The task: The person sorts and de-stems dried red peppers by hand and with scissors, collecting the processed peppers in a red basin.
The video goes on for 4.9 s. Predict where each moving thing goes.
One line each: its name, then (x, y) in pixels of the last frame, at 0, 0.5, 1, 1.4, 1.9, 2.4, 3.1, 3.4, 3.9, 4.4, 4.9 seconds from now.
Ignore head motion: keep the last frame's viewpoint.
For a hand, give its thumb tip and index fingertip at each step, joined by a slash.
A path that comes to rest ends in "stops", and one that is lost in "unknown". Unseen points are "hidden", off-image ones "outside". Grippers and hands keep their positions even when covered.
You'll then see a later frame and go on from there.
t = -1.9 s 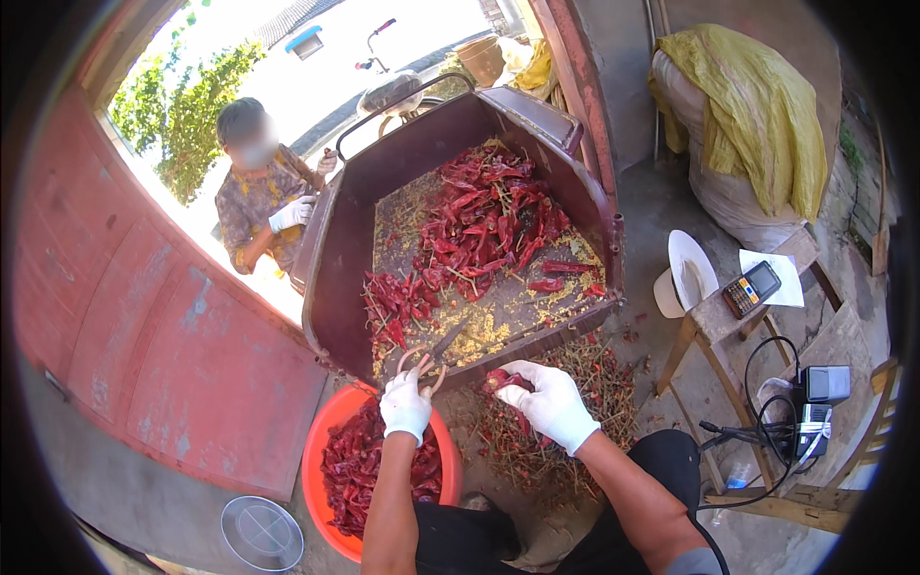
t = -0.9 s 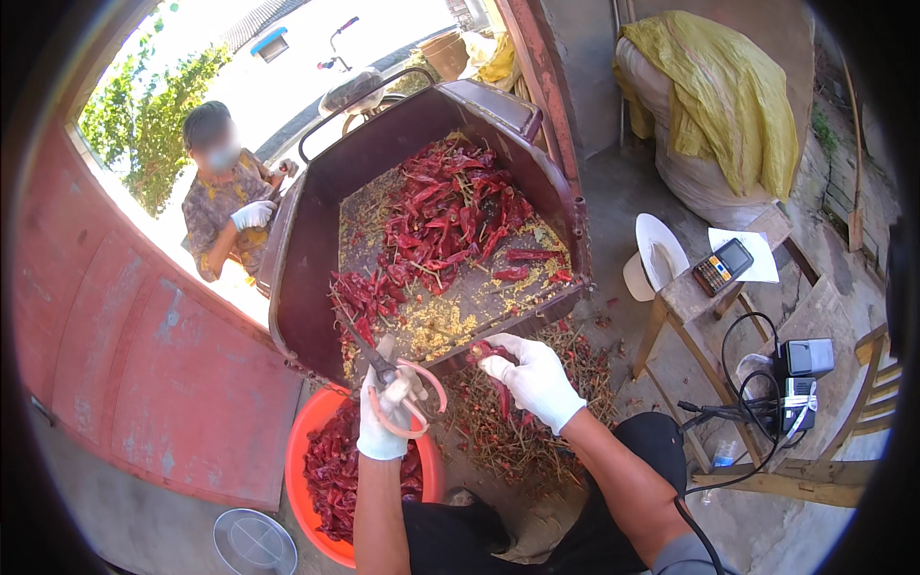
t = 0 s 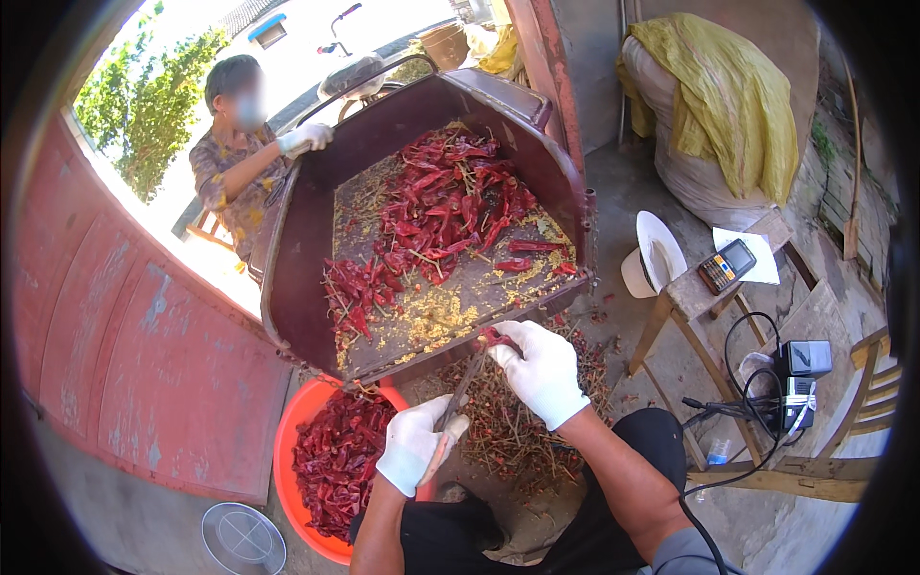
scissors with pinkish handles: (450, 413) (461, 421) (465, 422) (459, 420) (475, 423) (462, 415) (445, 394) (451, 392) (448, 386) (464, 400) (473, 394)
bunch of dried red peppers: (496, 341) (488, 340) (488, 345) (485, 351) (500, 385) (497, 379) (492, 374) (490, 382) (486, 389) (490, 382) (488, 367)
left hand: (463, 423)/(458, 401) (474, 439)/(483, 426) (477, 436)/(487, 427) (477, 427)/(478, 420) (481, 434)/(491, 423) (460, 413)/(455, 399) (450, 399)/(439, 372) (448, 398)/(442, 363) (445, 393)/(440, 352) (463, 395)/(454, 373) (471, 384)/(463, 374)
right hand: (495, 349)/(500, 328) (495, 350)/(493, 330) (495, 353)/(494, 335) (483, 358)/(485, 346) (484, 359)/(474, 354) (480, 356)/(469, 352) (476, 361)/(474, 358) (469, 369)/(466, 373) (464, 377)/(463, 382) (471, 362)/(468, 366) (474, 362)/(475, 361)

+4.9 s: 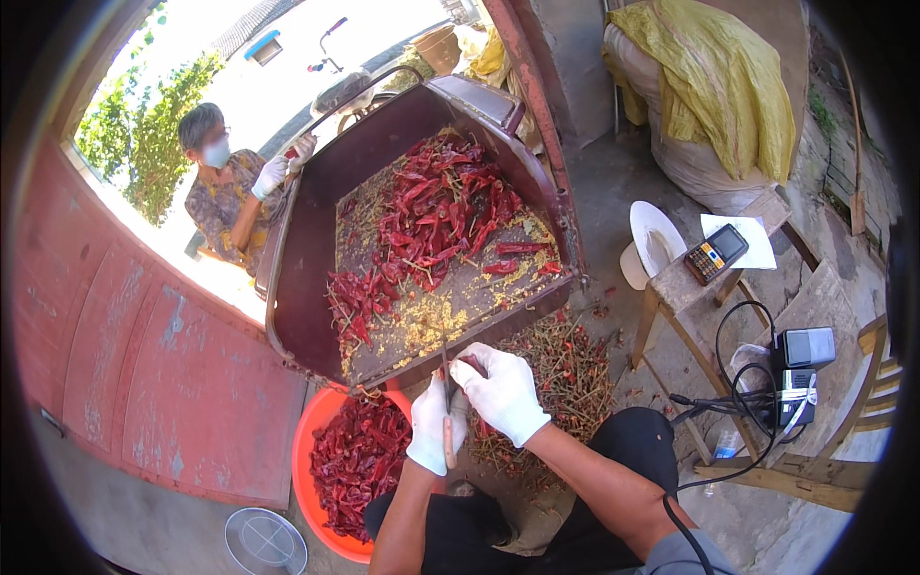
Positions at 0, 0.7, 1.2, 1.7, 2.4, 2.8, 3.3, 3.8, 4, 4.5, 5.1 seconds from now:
scissors with pinkish handles: (447, 395) (403, 353) (407, 319) stops
bunch of dried red peppers: (470, 368) (476, 382) (479, 389) (483, 372) (474, 364) (465, 379) (452, 390) (465, 366) (477, 360) (447, 366) (444, 371)
short dried red pepper: (500, 267) (500, 267) (500, 267) (458, 284) hidden hidden hidden hidden hidden hidden hidden
long dried red pepper: (519, 249) (519, 249) (519, 249) (519, 249) (519, 249) (519, 249) (519, 249) (522, 245) (508, 240) (456, 329) hidden
left hand: (461, 385)/(453, 376) (412, 365)/(394, 361) (479, 275)/(482, 264) (463, 295)/(455, 290) (446, 367)/(442, 349) (445, 367)/(443, 364) (426, 320)/(430, 336) (502, 252)/(501, 240) (491, 257)/(486, 252) (424, 341)/(438, 345) (423, 377)/(432, 368)
right hand: (456, 365)/(459, 363) (443, 362)/(451, 374) (449, 368)/(447, 368) (470, 340)/(467, 338) (459, 360)/(464, 340) (459, 377)/(455, 365) (427, 393)/(430, 389) (443, 368)/(445, 368) (452, 357)/(452, 355) (449, 379)/(444, 330) (427, 388)/(437, 348)

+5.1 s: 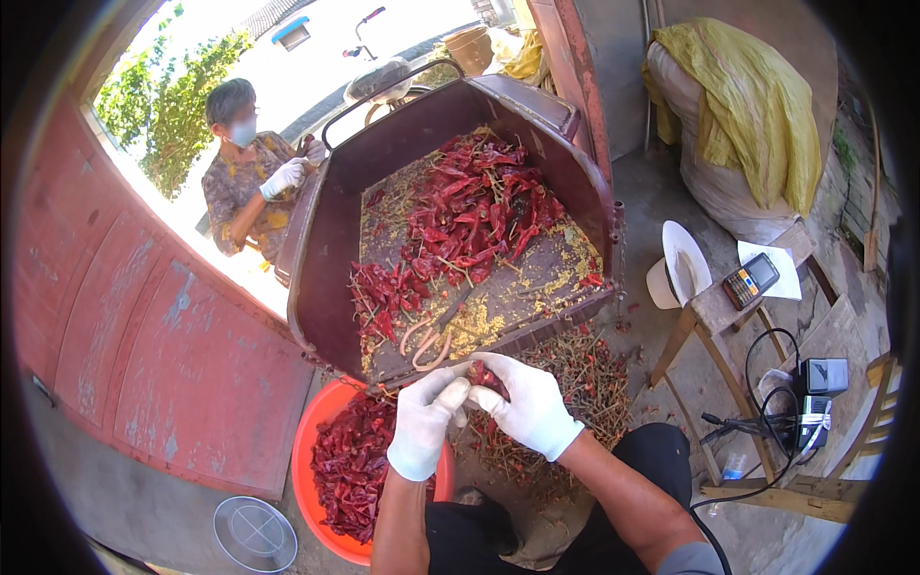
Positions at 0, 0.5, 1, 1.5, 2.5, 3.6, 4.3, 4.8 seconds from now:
bunch of dried red peppers: (484, 378) (497, 394) (487, 404) (486, 389) (489, 367) (508, 392) (526, 384) (498, 397)
dried red pepper: hidden hidden hidden (449, 267) (505, 330) hidden hidden hidden
left hand: (463, 384)/(470, 374) (476, 378)/(475, 371) (423, 333)/(437, 351) (454, 275)/(444, 257) (474, 374)/(475, 349) (479, 382)/(479, 377) (428, 383)/(438, 380) (529, 415)/(470, 360)
right hand: (466, 395)/(478, 353) (485, 393)/(490, 384) (466, 408)/(468, 399) (465, 394)/(473, 388) (495, 373)/(490, 340) (491, 380)/(493, 375) (529, 341)/(516, 344) (489, 363)/(483, 364)

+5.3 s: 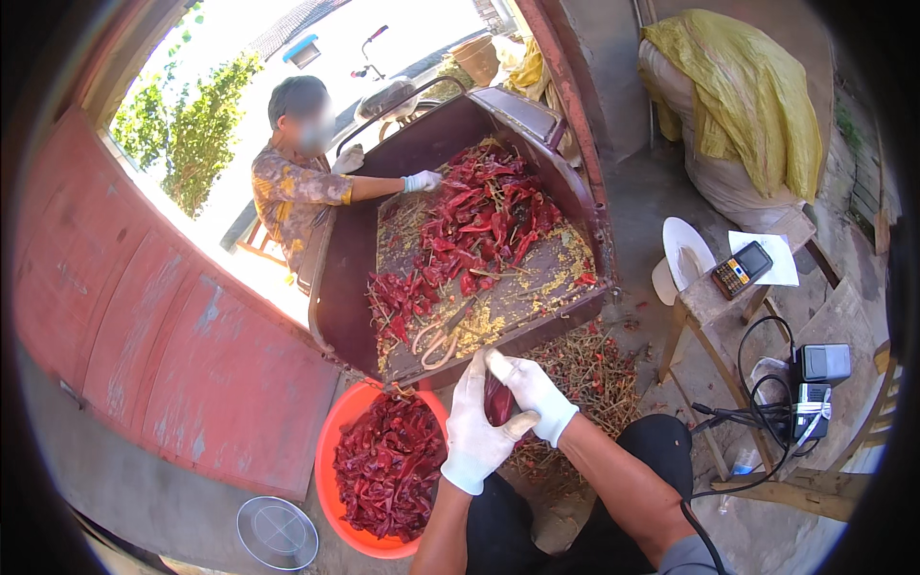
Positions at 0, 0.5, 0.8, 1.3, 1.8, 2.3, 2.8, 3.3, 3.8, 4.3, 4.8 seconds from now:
bunch of dried red peppers: (497, 395) (460, 393) (406, 407) hidden hidden hidden hidden hidden hidden hidden hidden
handful of dried red peppers: hidden hidden hidden hidden hidden (481, 299) (492, 372) (477, 372) (501, 375) (511, 366) (526, 354)
left hand: (538, 418)/(475, 355) (478, 392)/(456, 365) (420, 407)/(399, 387) (407, 354)/(397, 335) (478, 290)/(483, 262) (467, 311)/(466, 301) (481, 380)/(480, 363) (439, 353)/(451, 352) (483, 300)/(480, 289) (498, 276)/(493, 265) (473, 317)/(466, 313)
right hand: (492, 352)/(477, 369) (467, 391)/(452, 384) (467, 406)/(463, 383) (465, 400)/(462, 392) (473, 383)/(469, 379) (495, 361)/(499, 337) (489, 386)/(494, 360) (470, 384)/(463, 385) (475, 370)/(474, 371) (492, 360)/(481, 356) (497, 346)/(501, 332)

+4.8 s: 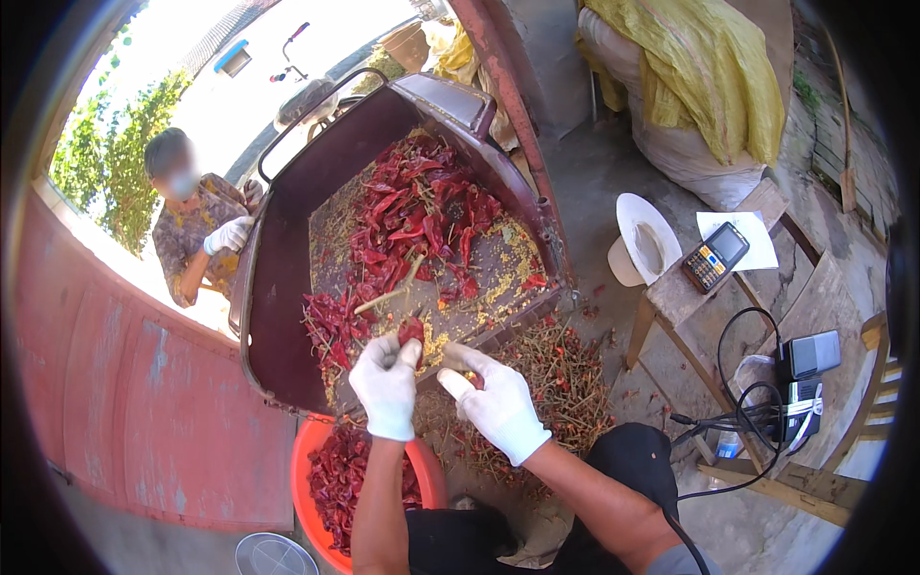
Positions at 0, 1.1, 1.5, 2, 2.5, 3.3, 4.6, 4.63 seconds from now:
handful of dried red peppers: (476, 381) (440, 417) (443, 410) (445, 412) (467, 386) (440, 413) (446, 427) (447, 431)
small dried red pepper: hidden hidden hidden hidden (433, 314) (414, 411) hidden hidden
left hand: (412, 343)/(404, 339) (403, 392)/(418, 394) (415, 397)/(416, 394) (473, 296)/(458, 278) (412, 347)/(406, 323) (405, 419)/(405, 392) (406, 412)/(418, 410) (411, 412)/(422, 412)
right hand: (441, 379)/(445, 358) (429, 427)/(439, 414) (416, 432)/(429, 418) (423, 424)/(428, 405) (449, 392)/(448, 371) (426, 422)/(424, 394) (433, 437)/(435, 433) (438, 439)/(440, 432)

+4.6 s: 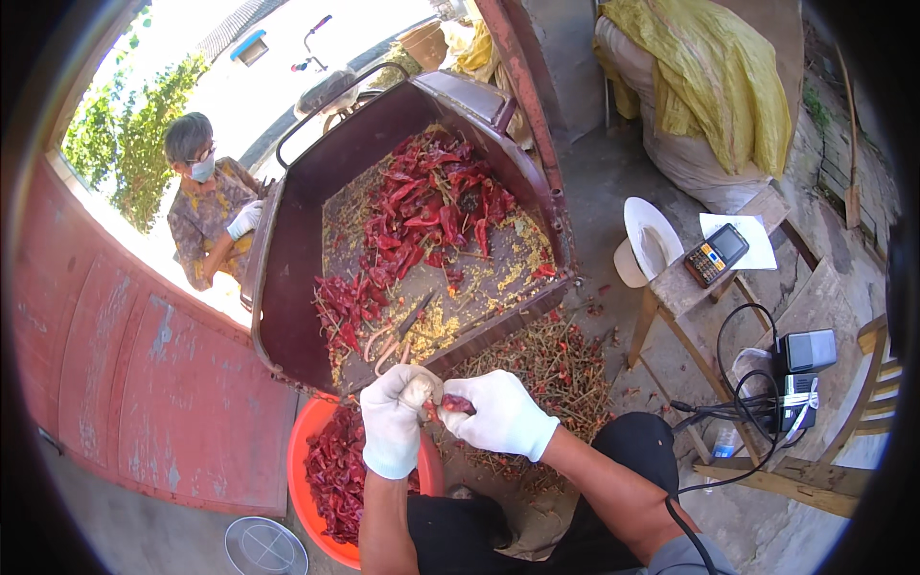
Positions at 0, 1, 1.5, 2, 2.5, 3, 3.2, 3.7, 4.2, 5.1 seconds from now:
handful of dried red peppers: (456, 405) (458, 381) (480, 348) (464, 369) (462, 384) (453, 396) (454, 407) (429, 442) (442, 409) (458, 365)
left hand: (425, 380)/(433, 384) (438, 272)/(431, 258) (427, 325)/(419, 321) (443, 392)/(440, 375) (436, 389)/(429, 373) (405, 377)/(422, 375) (415, 378)/(424, 375) (373, 366)/(391, 373) (393, 314)/(389, 308) (409, 365)/(408, 354)
right hand: (447, 413)/(449, 407) (432, 383)/(434, 384) (454, 350)/(466, 338) (440, 382)/(449, 351) (437, 398)/(444, 378) (436, 393)/(434, 395) (445, 393)/(436, 398) (420, 455)/(421, 439) (413, 419)/(414, 414) (441, 383)/(445, 327)

